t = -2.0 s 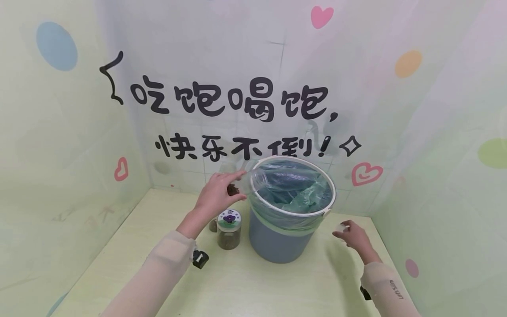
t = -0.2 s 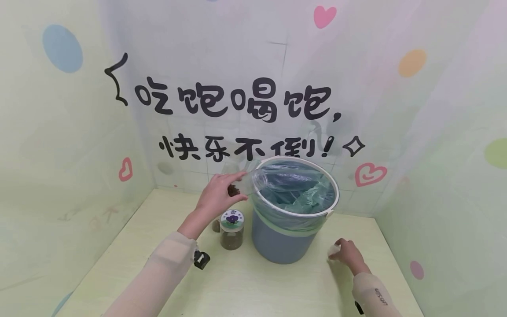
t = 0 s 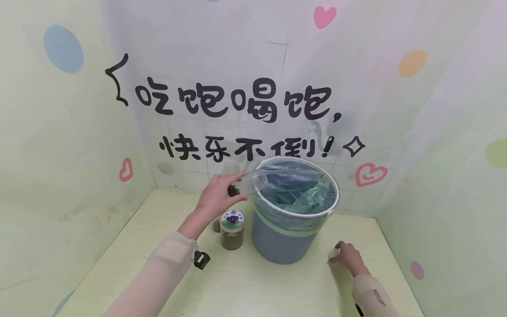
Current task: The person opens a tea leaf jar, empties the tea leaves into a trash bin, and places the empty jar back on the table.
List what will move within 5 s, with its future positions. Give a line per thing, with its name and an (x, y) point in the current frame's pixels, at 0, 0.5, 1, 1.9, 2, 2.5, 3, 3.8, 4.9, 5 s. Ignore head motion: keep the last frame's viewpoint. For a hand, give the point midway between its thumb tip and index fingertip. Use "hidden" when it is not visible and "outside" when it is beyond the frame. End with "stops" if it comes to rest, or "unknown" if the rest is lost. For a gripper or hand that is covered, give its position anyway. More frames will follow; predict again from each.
right hand: (325, 254) (326, 258) (326, 259) (330, 257) (331, 255) (336, 244) (339, 228) (339, 201) (329, 179) (327, 179)

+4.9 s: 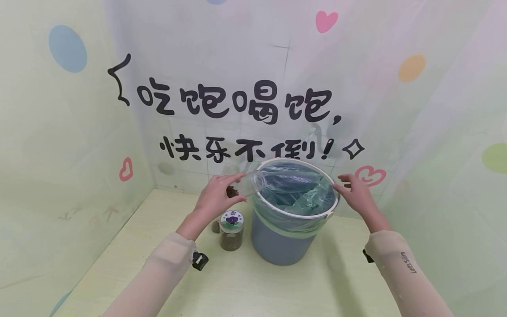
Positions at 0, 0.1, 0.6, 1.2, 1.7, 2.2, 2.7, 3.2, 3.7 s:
clear plastic tea jar: (246, 185) (246, 185) (246, 184) (247, 180) (251, 172) (260, 151) (262, 123) (264, 100) (270, 97)
right hand: (329, 181) (327, 181) (321, 184) (320, 187) (324, 185) stops

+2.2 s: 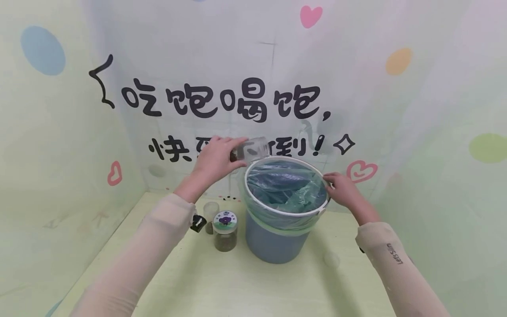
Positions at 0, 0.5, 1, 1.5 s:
clear plastic tea jar: (250, 151) (250, 122) (250, 99) (256, 95)
left hand: (241, 151) (240, 122) (238, 99) (243, 94)

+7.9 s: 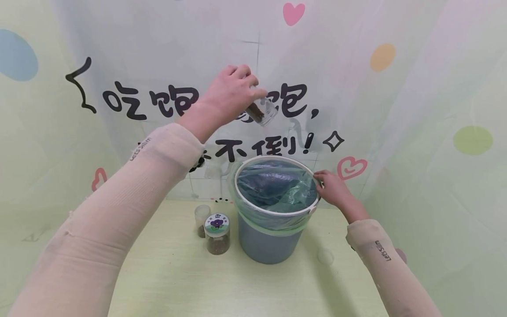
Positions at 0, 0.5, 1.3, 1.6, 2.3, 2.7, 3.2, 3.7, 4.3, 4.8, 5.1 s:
clear plastic tea jar: (259, 107) (258, 110) (258, 112) (260, 114) (260, 118) (260, 118) (261, 118) (261, 119) (259, 127) (260, 132) (262, 134)
left hand: (246, 99) (247, 102) (245, 104) (248, 106) (249, 109) (250, 108) (251, 108) (250, 108) (249, 113) (248, 117) (251, 121)

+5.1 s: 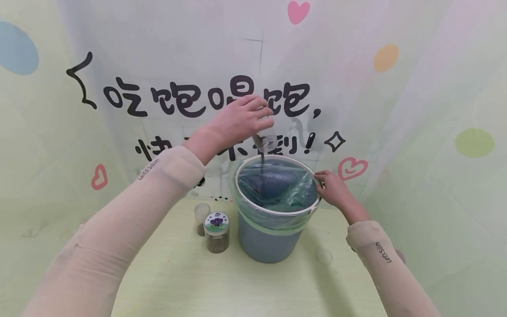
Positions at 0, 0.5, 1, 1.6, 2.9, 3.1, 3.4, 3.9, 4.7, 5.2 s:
clear plastic tea jar: (265, 133) (265, 134) (266, 135) (265, 149) (260, 154) (258, 155) (262, 155) (260, 153) (263, 157) (257, 160)
left hand: (254, 120) (258, 120) (257, 123) (255, 150) (257, 151) (255, 152) (257, 151) (257, 150) (257, 154) (253, 159)

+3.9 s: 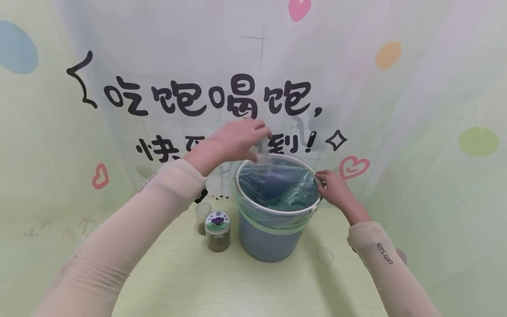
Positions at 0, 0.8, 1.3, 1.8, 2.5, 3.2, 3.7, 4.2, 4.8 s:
clear plastic tea jar: (261, 151) (264, 156) (258, 159) (255, 160) (257, 145) (242, 117) (223, 112) (197, 116) (167, 134)
left hand: (258, 149) (258, 153) (254, 158) (249, 158) (245, 145) (227, 120) (213, 120) (192, 120) (162, 135)

